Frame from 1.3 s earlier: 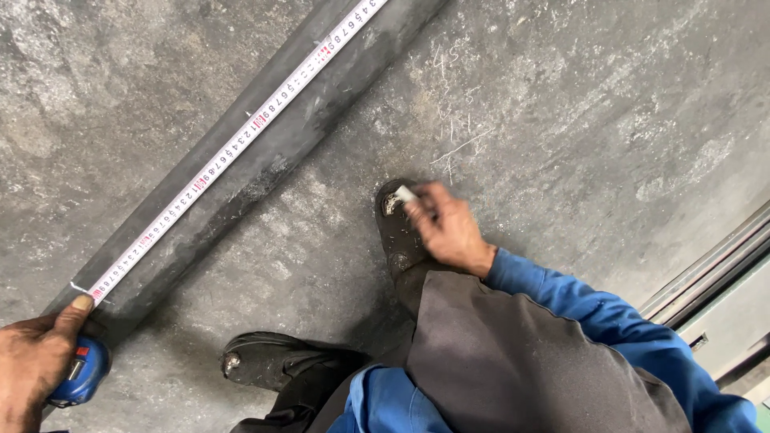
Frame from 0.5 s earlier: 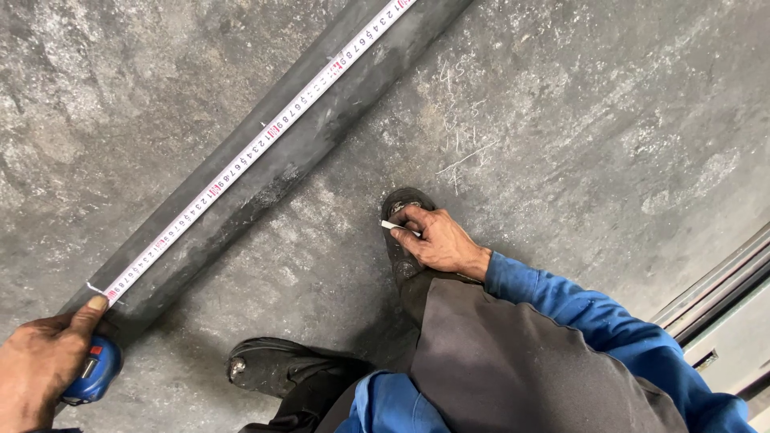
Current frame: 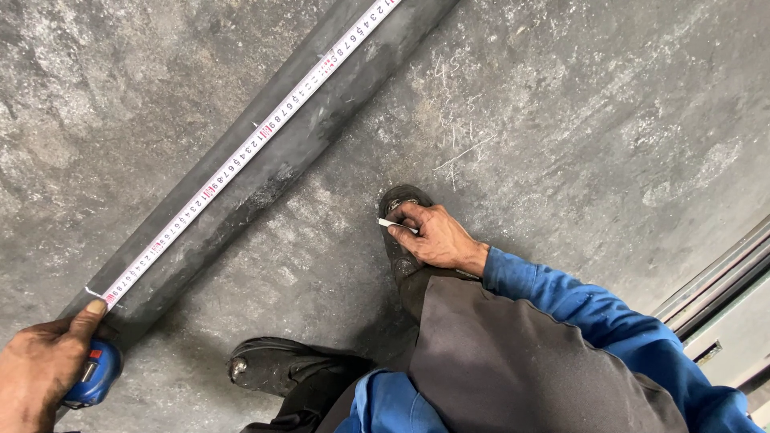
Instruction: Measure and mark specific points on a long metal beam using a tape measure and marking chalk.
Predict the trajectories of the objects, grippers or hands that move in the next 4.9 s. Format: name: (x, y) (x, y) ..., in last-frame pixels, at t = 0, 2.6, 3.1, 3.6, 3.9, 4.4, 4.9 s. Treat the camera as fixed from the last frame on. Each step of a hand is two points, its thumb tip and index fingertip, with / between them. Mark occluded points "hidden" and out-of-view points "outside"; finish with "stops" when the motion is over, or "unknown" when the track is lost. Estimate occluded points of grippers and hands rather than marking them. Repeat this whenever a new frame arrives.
blue tape measure: (93, 372) (95, 372) (97, 366) (105, 338) (108, 338) (107, 341) (103, 345)
white marking chalk: (390, 224) (392, 217) (378, 206) (352, 137) (322, 158) (356, 182) (358, 222)
left hand: (96, 311)/(79, 334) (85, 285)/(86, 308) (82, 303)/(69, 356) (87, 279)/(84, 318) (94, 278)/(87, 318) (91, 280)/(84, 317) (90, 280)/(78, 327)
right hand: (396, 232)/(391, 224) (398, 226)/(393, 214) (385, 220)/(380, 211) (364, 143)/(360, 129) (329, 160)/(308, 144) (364, 188)/(348, 175) (365, 231)/(354, 223)

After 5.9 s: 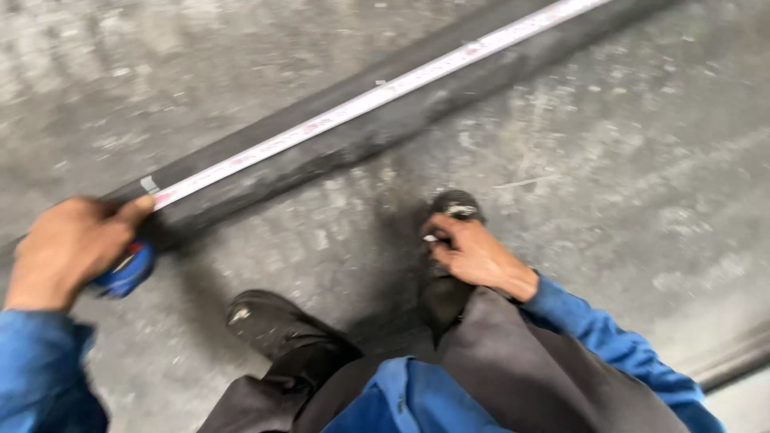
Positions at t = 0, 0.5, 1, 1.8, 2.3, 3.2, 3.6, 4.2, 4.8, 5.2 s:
blue tape measure: (125, 269) (116, 272) (117, 277) (137, 247) (148, 256) (153, 255) (153, 253) (155, 251) (148, 253) (136, 258)
white marking chalk: (431, 239) (438, 245) (432, 245) (452, 178) hidden hidden hidden hidden hidden hidden
left hand: (155, 200)/(114, 253) (138, 208)/(115, 234) (135, 211)/(110, 245) (126, 186)/(103, 216) (118, 199)/(115, 220) (134, 196)/(123, 221) (133, 193)/(121, 220) (139, 192)/(126, 218) (138, 194)/(123, 224) (131, 196)/(115, 236)
right hand: (443, 250)/(430, 234) (447, 253)/(432, 243) (440, 256)/(426, 246) (454, 193)/(437, 177) (414, 117)/(397, 78) (389, 118)/(385, 90) (387, 115)/(382, 85) (388, 117)/(383, 91) (382, 121)/(376, 92) (366, 122)/(356, 95)

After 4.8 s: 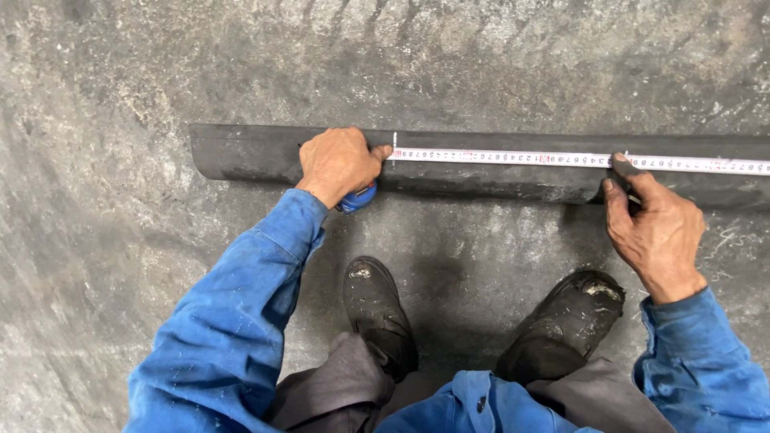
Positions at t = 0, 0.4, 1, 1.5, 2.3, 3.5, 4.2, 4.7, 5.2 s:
blue tape measure: (357, 197) (350, 196) (334, 192) (318, 196) (365, 258) (290, 249) (244, 212) (262, 187) (237, 195)
white marking chalk: hidden hidden hidden (570, 258) hidden (555, 249) (462, 142) hidden hidden
left hand: (383, 150)/(352, 167) (378, 150)/(345, 173) (379, 151)/(342, 158) (362, 162)/(338, 168) (355, 231)/(337, 251) (319, 216)/(327, 216) (277, 177)/(273, 178) (296, 163)/(288, 172) (263, 153)/(249, 153)
right hand: (617, 185)/(624, 160) (607, 180)/(612, 156) (548, 268)/(548, 256) (551, 255)/(544, 245) (688, 233)/(679, 238) (552, 254)/(535, 241) (457, 152)/(459, 155) (422, 157)/(421, 146) (430, 149)/(437, 146)

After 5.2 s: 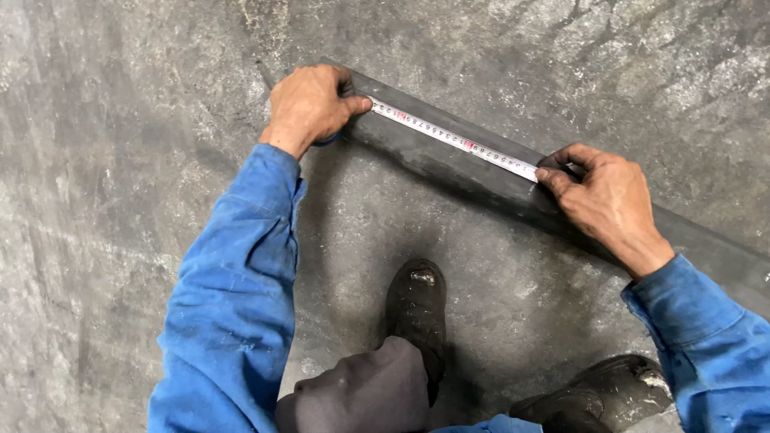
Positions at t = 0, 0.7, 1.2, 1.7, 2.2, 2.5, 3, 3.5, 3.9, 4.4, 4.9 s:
blue tape measure: (324, 135) (337, 120) (340, 130) (342, 139) (310, 190) (313, 218) (328, 226) (333, 227) stops
white marking chalk: hidden (463, 102) (404, 118) (429, 93) (424, 91) (420, 90) (417, 103) (399, 111) (404, 111) (402, 110) (377, 171)
left hand: (363, 101)/(346, 95) (370, 107)/(354, 87) (366, 122)/(362, 100) (367, 129)/(364, 110) (349, 180)/(347, 166) (348, 213)/(342, 204) (360, 216)/(349, 213) (362, 217)/(353, 209) stops
right hand: (546, 175)/(549, 175) (468, 115)/(450, 93) (414, 121)/(412, 118) (443, 98)/(437, 94) (432, 117)/(434, 108) (416, 97)/(421, 85) (400, 116)/(407, 116) (394, 127)/(404, 114) (408, 118)/(414, 113) (409, 114)/(413, 114) (380, 188)/(385, 185)

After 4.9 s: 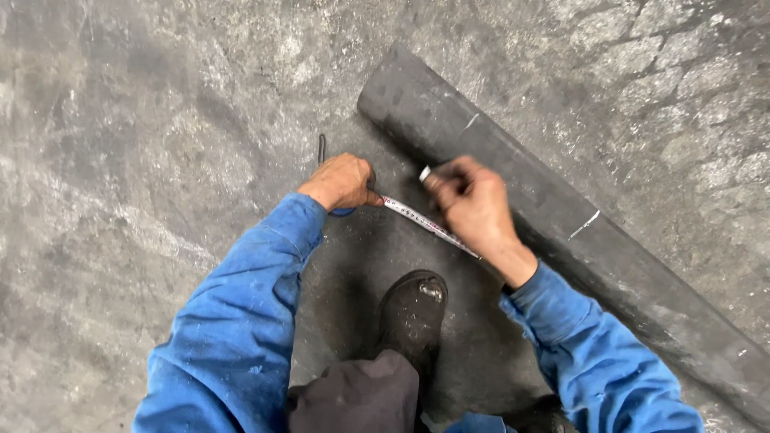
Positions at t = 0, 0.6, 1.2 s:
white marking chalk: (426, 174) (481, 248) (534, 319)
left hand: (377, 204)/(363, 194) (377, 206)/(363, 196) (385, 220)/(372, 210)
right hand: (428, 193)/(429, 190) (433, 201)/(427, 202) (549, 340)/(544, 330)

